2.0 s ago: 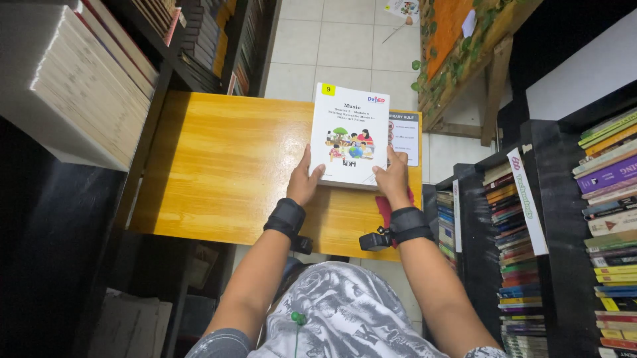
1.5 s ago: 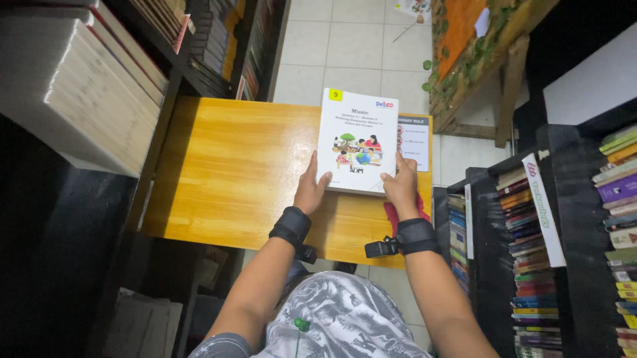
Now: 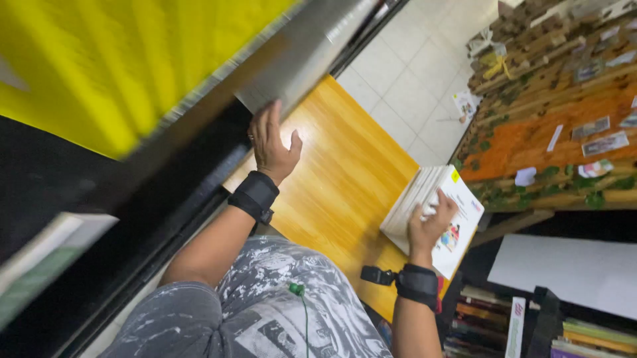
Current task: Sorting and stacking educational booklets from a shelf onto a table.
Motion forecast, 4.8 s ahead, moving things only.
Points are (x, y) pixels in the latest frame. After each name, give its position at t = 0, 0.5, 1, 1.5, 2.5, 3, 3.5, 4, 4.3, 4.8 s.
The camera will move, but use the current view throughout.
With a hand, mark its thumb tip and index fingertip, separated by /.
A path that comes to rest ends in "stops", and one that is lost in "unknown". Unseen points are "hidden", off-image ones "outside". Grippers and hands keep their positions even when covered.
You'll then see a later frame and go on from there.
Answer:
white Music module booklet: hidden hidden (324, 124) (408, 136) (466, 236) (450, 233) stops
left hand: (296, 132)/(277, 102) (294, 124)/(289, 109) (277, 141)/(291, 118) (339, 165)/(353, 147) (425, 244)/(434, 212) (419, 238)/(421, 212) (418, 237)/(420, 211) (417, 235)/(420, 210) (418, 236)/(422, 212) (416, 242)/(421, 217)
right hand: (420, 206)/(440, 191) (343, 93)/(348, 43) (326, 111)/(339, 69) (402, 179)/(454, 153) (457, 272)/(488, 266) (442, 269)/(466, 259) (443, 269)/(469, 257) (439, 266)/(467, 260) stops

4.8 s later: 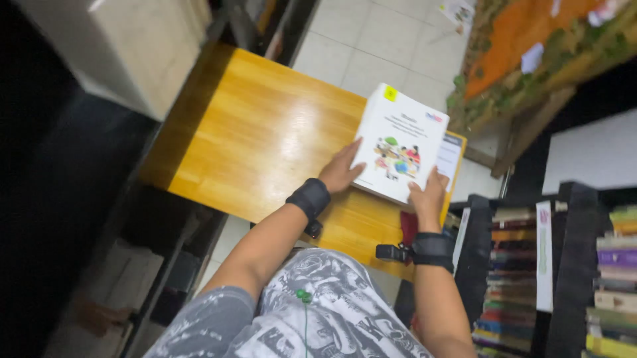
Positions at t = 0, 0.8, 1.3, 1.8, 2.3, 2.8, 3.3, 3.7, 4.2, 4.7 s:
white Music module booklet: hidden hidden hidden (143, 70) (248, 81) (352, 82) (414, 110) (407, 135) stops
left hand: (363, 166)/(359, 139) (210, 136)/(199, 116) (175, 111)/(159, 106) (171, 113)/(156, 103) (191, 137)/(180, 103) (289, 137)/(280, 117) (360, 153)/(349, 119) (373, 164)/(365, 128) (374, 155)/(365, 127) (374, 159)/(366, 129)
right hand: (410, 185)/(435, 164) (317, 145)/(316, 119) (141, 83)/(90, 25) (148, 79)/(86, 19) (266, 111)/(264, 96) (352, 137)/(385, 104) (419, 174)/(460, 144) (414, 184)/(440, 157) (414, 183)/(439, 159) (415, 188)/(434, 163)

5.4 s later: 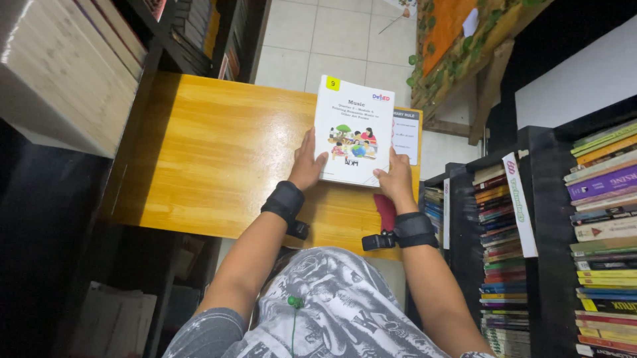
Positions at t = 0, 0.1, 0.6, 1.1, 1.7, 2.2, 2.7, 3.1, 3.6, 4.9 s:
white Music module booklet: hidden hidden hidden hidden hidden (129, 112) (215, 79) (276, 65) (361, 83) (354, 119)
left hand: (325, 155)/(312, 127) (326, 155)/(311, 128) (320, 159)/(298, 133) (198, 165)/(170, 143) (115, 142)/(102, 140) (128, 165)/(100, 143) (166, 164)/(164, 141) (222, 144)/(203, 117) (312, 141)/(301, 100) (316, 165)/(312, 137)
right hand: (375, 173)/(387, 147) (375, 172)/(389, 145) (382, 173)/(394, 149) (301, 160)/(297, 143) (81, 136)/(14, 93) (110, 117)/(59, 78) (204, 136)/(196, 74) (298, 136)/(313, 98) (377, 145)/(395, 115) (376, 177)/(388, 147)

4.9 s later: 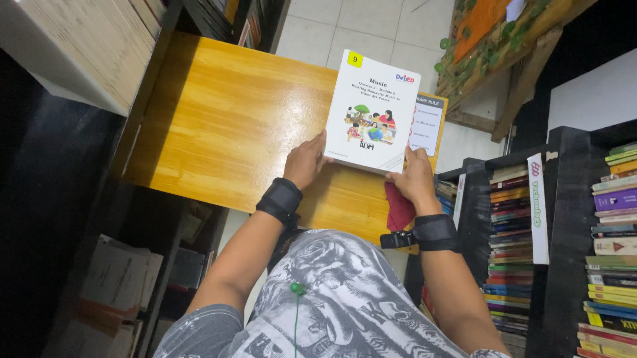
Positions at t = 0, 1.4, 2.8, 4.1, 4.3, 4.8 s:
white Music module booklet: (372, 112) (379, 101) (379, 101) (379, 101) (379, 101) hidden
white Music module booklet: hidden hidden hidden (318, 51) (358, 68) (402, 113)
left hand: (326, 158)/(325, 129) (319, 172)/(315, 140) (155, 107)/(141, 95) (253, 123)/(236, 90) (305, 139)/(281, 89) (372, 155)/(356, 109)
right hand: (388, 176)/(404, 146) (399, 176)/(418, 145) (74, 80)/outside (330, 125)/(365, 72) (372, 136)/(411, 91) (416, 162)/(440, 128)

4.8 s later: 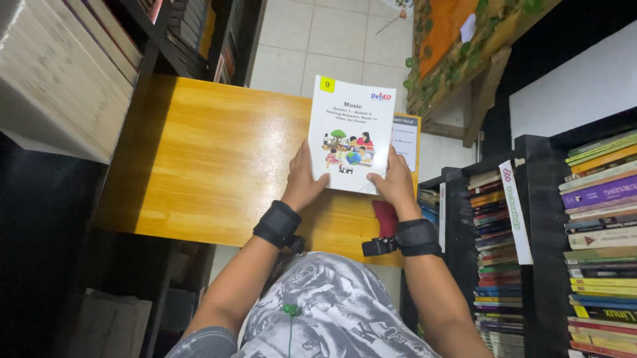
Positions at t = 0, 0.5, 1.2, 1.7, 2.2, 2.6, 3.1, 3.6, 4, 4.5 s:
left hand: (326, 176)/(305, 136) (323, 170)/(303, 144) (325, 172)/(306, 147) (327, 170)/(308, 145) (327, 169)/(308, 145) (323, 174)/(307, 148) (215, 183)/(196, 163) (87, 184)/(22, 184) (105, 179)/(95, 177) (95, 182)/(62, 163)
right hand: (369, 177)/(384, 144) (369, 179)/(380, 153) (372, 180)/(385, 154) (374, 180)/(384, 155) (373, 179)/(386, 151) (376, 181)/(389, 154) (351, 182)/(362, 156) (167, 163)/(144, 133) (36, 161)/outside (85, 161)/(28, 144)

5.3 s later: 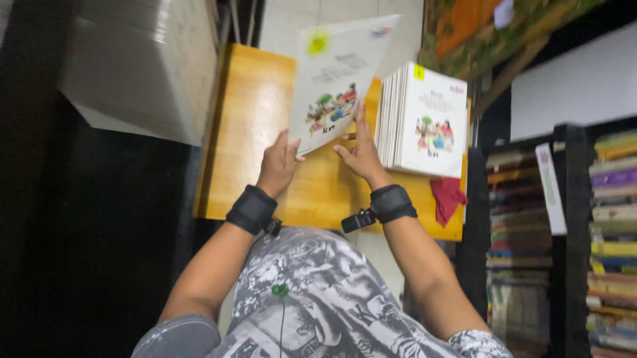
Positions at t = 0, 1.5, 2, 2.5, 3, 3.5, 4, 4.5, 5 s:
white Music module booklet: (336, 87) (342, 137) stops
left hand: (296, 142)/(299, 132) (311, 170)/(301, 141) (311, 171)/(303, 145) (310, 171)/(302, 142) (308, 175)/(301, 146) (311, 179)/(296, 145) (274, 141)/(263, 126) (206, 127)/(152, 115) (269, 150)/(259, 132)
right hand: (335, 150)/(364, 103) (354, 184)/(367, 159) (354, 187)/(368, 164) (353, 184)/(369, 162) (353, 186)/(369, 164) (353, 189)/(369, 165) (358, 179)/(364, 151) (251, 139)/(229, 103) (311, 126)/(320, 65)

